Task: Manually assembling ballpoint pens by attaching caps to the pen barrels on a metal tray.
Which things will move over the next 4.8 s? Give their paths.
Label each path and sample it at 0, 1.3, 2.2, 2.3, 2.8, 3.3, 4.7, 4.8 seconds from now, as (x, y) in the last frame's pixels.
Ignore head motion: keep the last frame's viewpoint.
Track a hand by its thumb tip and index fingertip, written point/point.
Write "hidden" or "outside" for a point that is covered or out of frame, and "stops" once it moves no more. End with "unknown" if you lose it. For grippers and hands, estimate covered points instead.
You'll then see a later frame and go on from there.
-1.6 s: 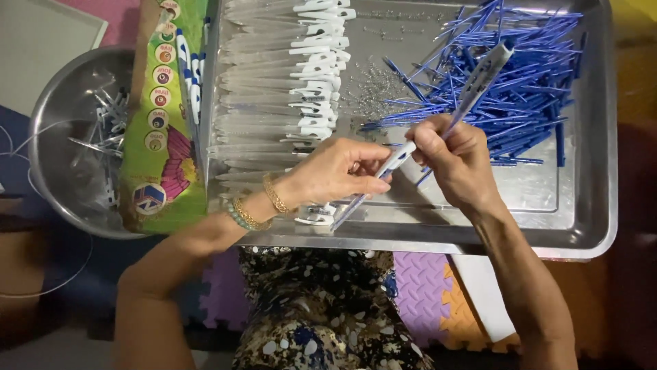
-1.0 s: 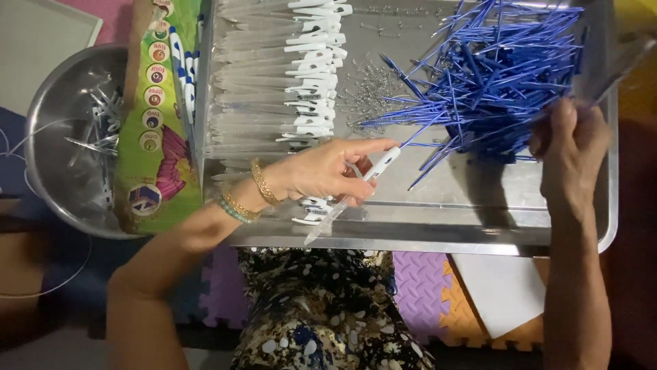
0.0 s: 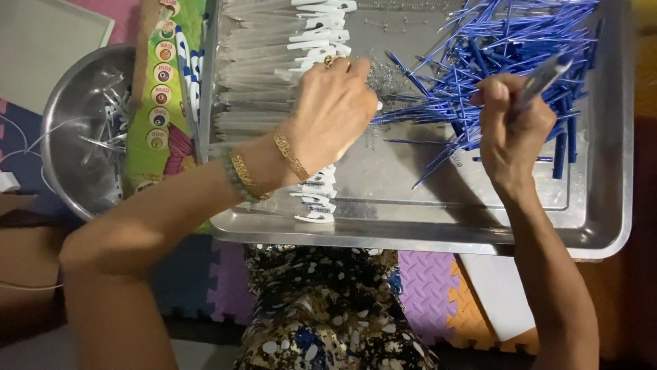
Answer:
clear pen with white clip and blue button: (536, 84) (586, 78) (605, 103) (606, 106) (614, 117) (552, 139) (449, 174) (520, 124)
clear pen barrel with white clip: (188, 78) (188, 78) (188, 78) (188, 78) (180, 75) (255, 98) (364, 144) (370, 157)
left hand: (355, 104)/(336, 113) (417, 121)/(415, 125) (175, 91)/(151, 101) (181, 89)/(154, 106) (187, 92)/(169, 93) (270, 122)/(272, 114) (371, 160)/(376, 141) (379, 172)/(389, 152)
right hand: (498, 85)/(478, 93) (510, 86)/(493, 101) (595, 113)/(586, 105) (597, 108)/(579, 108) (579, 107)/(558, 108) (518, 128)/(477, 141) (396, 156)/(400, 150) (449, 97)/(419, 117)

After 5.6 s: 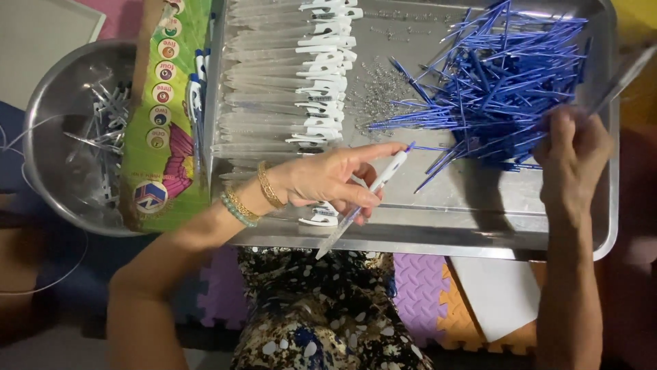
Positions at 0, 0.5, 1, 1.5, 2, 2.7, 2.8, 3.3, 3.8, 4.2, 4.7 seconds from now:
clear pen with white clip and blue button: (619, 82) (455, 100) (499, 77) (484, 92) (520, 75) (481, 86) (481, 84) (540, 77) (571, 71) (624, 78) (589, 85)
clear pen barrel with white clip: (364, 200) (362, 198) (347, 190) (351, 186) (339, 183) (355, 166) (351, 165) (289, 40) hidden hidden hidden
thin blue ink refill: (410, 147) (418, 139) (426, 132) (422, 136) (437, 123) hidden hidden hidden hidden hidden hidden
left hand: (376, 204)/(403, 146) (381, 198)/(405, 141) (364, 189)/(387, 152) (366, 191)/(388, 149) (358, 181)/(376, 147) (346, 135)/(339, 140) (344, 137)/(334, 142) (284, 49)/(296, 30) (274, 37)/(274, 16) (172, 52)/(175, 25) (184, 91)/(178, 106)
right hand: (558, 110)/(547, 125) (409, 137)/(411, 143) (476, 104)/(443, 115) (445, 128)/(431, 133) (461, 105)/(457, 117) (456, 115)/(455, 117) (456, 114)/(454, 117) (501, 109)/(493, 107) (531, 101)/(532, 111) (559, 104)/(541, 114) (545, 118)/(528, 132)

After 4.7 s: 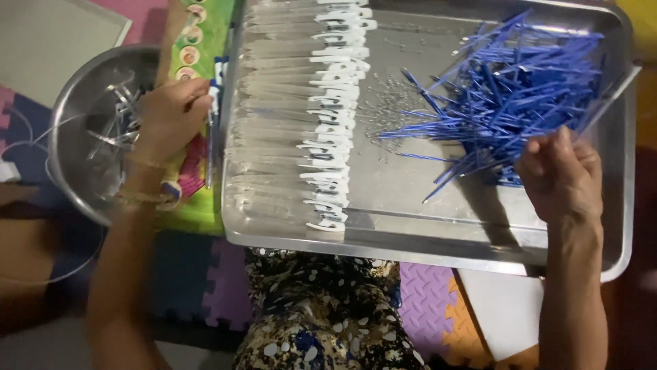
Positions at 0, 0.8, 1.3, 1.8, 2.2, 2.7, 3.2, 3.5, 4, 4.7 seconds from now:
clear pen with white clip and blue button: (606, 103) (573, 145) (555, 163) (466, 190) (468, 189) (475, 188) (474, 197) (445, 223) (521, 135) (601, 130)
clear pen barrel with white clip: (212, 121) (196, 129) (242, 125) (358, 174) (364, 172) (371, 175) (372, 175) (371, 175) (388, 193) (366, 216)
left hand: (205, 95)/(198, 109) (200, 133)/(192, 132) (254, 136)/(263, 120) (369, 188)/(374, 164) (372, 185)/(376, 161) (384, 188)/(388, 167) (377, 186)/(379, 163) (382, 184)/(382, 163) (393, 208)/(403, 186) (386, 208)/(411, 160)
right hand: (559, 134)/(542, 147) (538, 134)/(537, 148) (488, 156)/(489, 170) (386, 175)/(406, 171) (385, 171)/(405, 171) (394, 166)/(414, 171) (391, 170)/(413, 178) (381, 183)/(390, 187) (449, 145)/(431, 142) (566, 140)/(584, 125)

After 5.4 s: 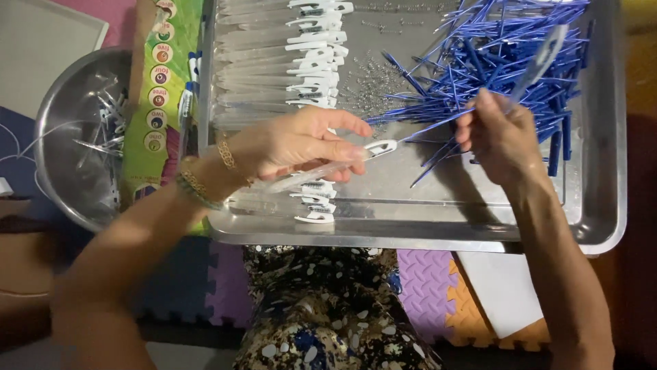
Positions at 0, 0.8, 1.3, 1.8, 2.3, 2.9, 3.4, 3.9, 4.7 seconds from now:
clear pen with white clip and blue button: (536, 67) (560, 101) (619, 110) (610, 120) (573, 150) (465, 157) (457, 162) (424, 181) (453, 79)
clear pen barrel with white clip: (331, 166) (290, 97) hidden hidden hidden hidden hidden hidden hidden
clear pen barrel with white clip: (184, 128) (184, 128) (180, 134) (179, 137) (147, 109) (324, 157) (335, 160) (343, 160) (362, 192)
left hand: (355, 154)/(370, 139) (283, 90)/(306, 99) (268, 112)/(272, 92) (195, 146)/(182, 117) (178, 120)/(180, 96) (348, 162)/(360, 142) (360, 168)/(373, 139) (364, 168)/(368, 144) (377, 196)/(398, 163)
right hand: (479, 94)/(472, 109) (513, 94)/(496, 107) (574, 97)/(546, 115) (604, 108)/(578, 119) (606, 162)/(567, 137) (383, 144)/(401, 145) (379, 147)/(399, 148) (362, 160)/(379, 160) (416, 126)/(397, 129)

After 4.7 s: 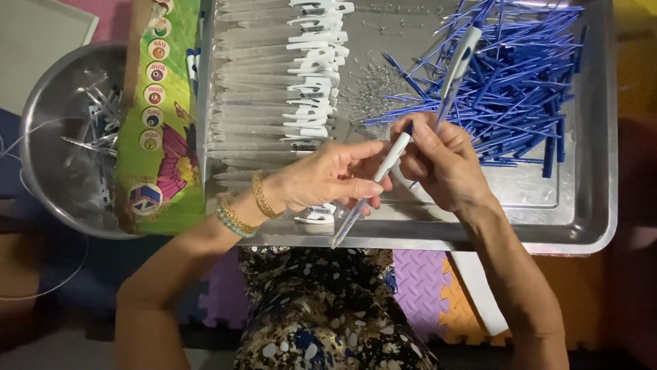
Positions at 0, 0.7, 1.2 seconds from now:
clear pen with white clip and blue button: (455, 77) (602, 59) (491, 61)
clear pen barrel with white clip: (372, 187) (347, 207) (337, 184)
thin blue ink refill: hidden (404, 133) (414, 123)
left hand: (379, 193)/(398, 161) (364, 202)/(391, 152) (360, 181)/(391, 157)
right hand: (417, 124)/(397, 127) (561, 86)/(556, 76) (443, 94)/(437, 107)

